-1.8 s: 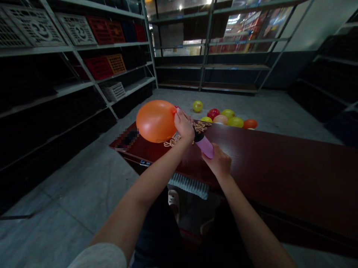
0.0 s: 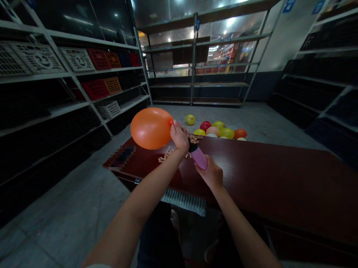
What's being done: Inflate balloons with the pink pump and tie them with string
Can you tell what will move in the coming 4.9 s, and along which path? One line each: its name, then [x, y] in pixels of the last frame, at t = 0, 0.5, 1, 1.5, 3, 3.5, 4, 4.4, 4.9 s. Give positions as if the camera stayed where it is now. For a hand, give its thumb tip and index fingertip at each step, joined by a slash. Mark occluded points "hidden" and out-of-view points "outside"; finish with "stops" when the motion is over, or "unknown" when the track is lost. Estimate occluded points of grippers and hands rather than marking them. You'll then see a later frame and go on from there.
orange balloon with cartoon print: [152, 128] [135, 117] [147, 114] [156, 125] [138, 120] [122, 122] [137, 133] [149, 129] [149, 133]
pink hand pump: [199, 157] [196, 157] [199, 156] [197, 156] [173, 147] [190, 161] [193, 160] [193, 153] [202, 165]
left hand: [173, 118]/[180, 128] [156, 104]/[163, 111] [162, 111]/[170, 118] [173, 117]/[181, 123] [147, 110]/[151, 115] [139, 110]/[142, 112] [156, 116]/[160, 121] [165, 115]/[168, 119] unknown
right hand: [198, 162]/[203, 156] [196, 163]/[201, 156] [199, 163]/[204, 156] [196, 162]/[202, 155] [166, 159]/[170, 149] [186, 170]/[187, 152] [187, 165]/[188, 155] [189, 159]/[189, 150] [202, 175]/[202, 157]

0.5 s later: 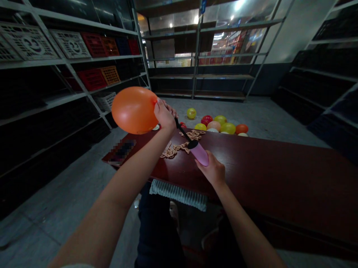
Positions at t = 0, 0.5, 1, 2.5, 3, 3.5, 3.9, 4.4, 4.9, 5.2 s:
orange balloon with cartoon print: [135, 110] [147, 107] [157, 119] [138, 113] [120, 115] [137, 127] [150, 123] [149, 127] [149, 132] [160, 102]
pink hand pump: [199, 153] [202, 153] [200, 153] [174, 143] [193, 158] [196, 157] [197, 149] [205, 162] [215, 159] [216, 151]
left hand: [157, 96]/[165, 104] [164, 104]/[172, 111] [175, 111]/[183, 117] [147, 102]/[152, 108] [138, 102]/[142, 105] [157, 109]/[161, 115] [166, 109]/[170, 112] unknown
right hand: [198, 159]/[204, 152] [201, 160]/[206, 152] [198, 158]/[205, 151] [168, 156]/[172, 145] [189, 168]/[189, 148] [191, 163]/[191, 151] [192, 156]/[192, 147] [205, 173]/[206, 154] [208, 168]/[209, 154] [208, 158]/[213, 148]

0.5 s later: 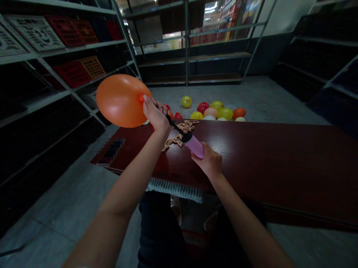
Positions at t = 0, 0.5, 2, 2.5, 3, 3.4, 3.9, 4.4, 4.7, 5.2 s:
orange balloon with cartoon print: [123, 100] [140, 114] [117, 109] [97, 113] [117, 126] [132, 119] [131, 124] [130, 131] [134, 93] [146, 106]
pink hand pump: [194, 146] [192, 146] [162, 139] [183, 153] [186, 153] [186, 144] [197, 157] [206, 152] [207, 143] [212, 143]
left hand: [143, 95]/[154, 103] [159, 102]/[170, 108] [126, 95]/[132, 101] [116, 96]/[120, 98] [137, 102]/[142, 109] [149, 100]/[152, 104] unknown
right hand: [195, 152]/[200, 144] [191, 151]/[198, 143] [154, 155]/[160, 141] [178, 166]/[179, 143] [179, 161]/[180, 146] [179, 154]/[181, 141] [197, 169]/[197, 147] [200, 162]/[201, 147] [200, 152]/[206, 139] [216, 151]/[219, 137]

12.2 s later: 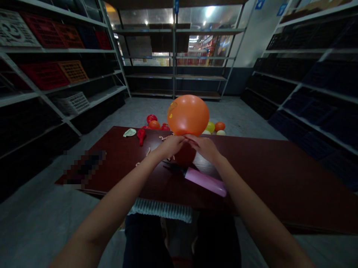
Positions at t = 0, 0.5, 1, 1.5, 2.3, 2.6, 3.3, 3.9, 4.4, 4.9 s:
orange balloon with cartoon print: [188, 115] [181, 116] [188, 115] [188, 116] [194, 117] [195, 117] [195, 115] [193, 114] [191, 113] [188, 115]
short piece of beige string: hidden hidden hidden hidden hidden [172, 142] [201, 129] [202, 127] [201, 129] [198, 128]
left hand: [187, 141]/[184, 147] [184, 132]/[187, 134] [189, 132]/[188, 131] [188, 131]/[186, 134] [172, 142]/[172, 142] [176, 144]/[176, 143] [198, 123]/[199, 121] [194, 132]/[200, 128] [197, 132]/[198, 132] [194, 133]/[195, 135]
right hand: [189, 142]/[183, 136] [188, 133]/[185, 134] [191, 132]/[188, 135] [194, 130]/[192, 134] [195, 131]/[193, 131] [195, 130]/[193, 131] [196, 130]/[193, 133] [199, 129]/[197, 129] [196, 130]/[197, 134] [198, 125]/[194, 134]

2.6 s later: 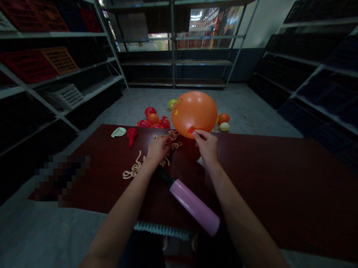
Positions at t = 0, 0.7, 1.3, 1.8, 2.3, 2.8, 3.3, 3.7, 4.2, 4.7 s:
orange balloon with cartoon print: [194, 114] [194, 111] [190, 111] [188, 110] [184, 112] [184, 113] [189, 104] [202, 102] [204, 105] [215, 94]
short piece of beige string: [167, 144] [201, 131] [202, 128] [201, 131] [196, 129] [196, 130] [196, 140] [193, 134] [195, 139] [198, 140]
left hand: [171, 145]/[171, 145] [197, 123]/[198, 120] [192, 134]/[200, 129] [196, 135]/[197, 135] [192, 136]/[193, 138] [193, 135]/[194, 135] [190, 127]/[189, 127] [191, 129]/[191, 129] [190, 129]/[190, 129] [195, 135]/[195, 135]
right hand: [194, 132]/[191, 131] [194, 131]/[192, 134] [198, 131]/[195, 129] [194, 133]/[196, 136] [196, 126]/[192, 137] [207, 124]/[197, 128] [185, 138]/[185, 134] [186, 136]/[188, 131] [196, 132]/[195, 137] [197, 135]/[197, 139]

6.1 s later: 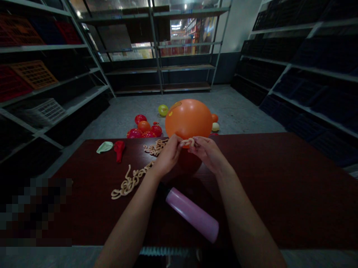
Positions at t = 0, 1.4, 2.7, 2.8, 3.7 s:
orange balloon with cartoon print: [189, 120] [180, 117] [182, 119] [183, 119] [186, 122]
short piece of beige string: [187, 142] [186, 145] [179, 140] [179, 140] [186, 147]
left hand: [183, 143]/[185, 146] [177, 141]/[179, 133] [176, 136]/[175, 137] [175, 136]/[175, 137] [186, 145]/[189, 143]
right hand: [193, 138]/[192, 144] [185, 144]/[185, 144] [185, 147]/[182, 143] [185, 148]/[182, 144] [182, 147]/[182, 146]

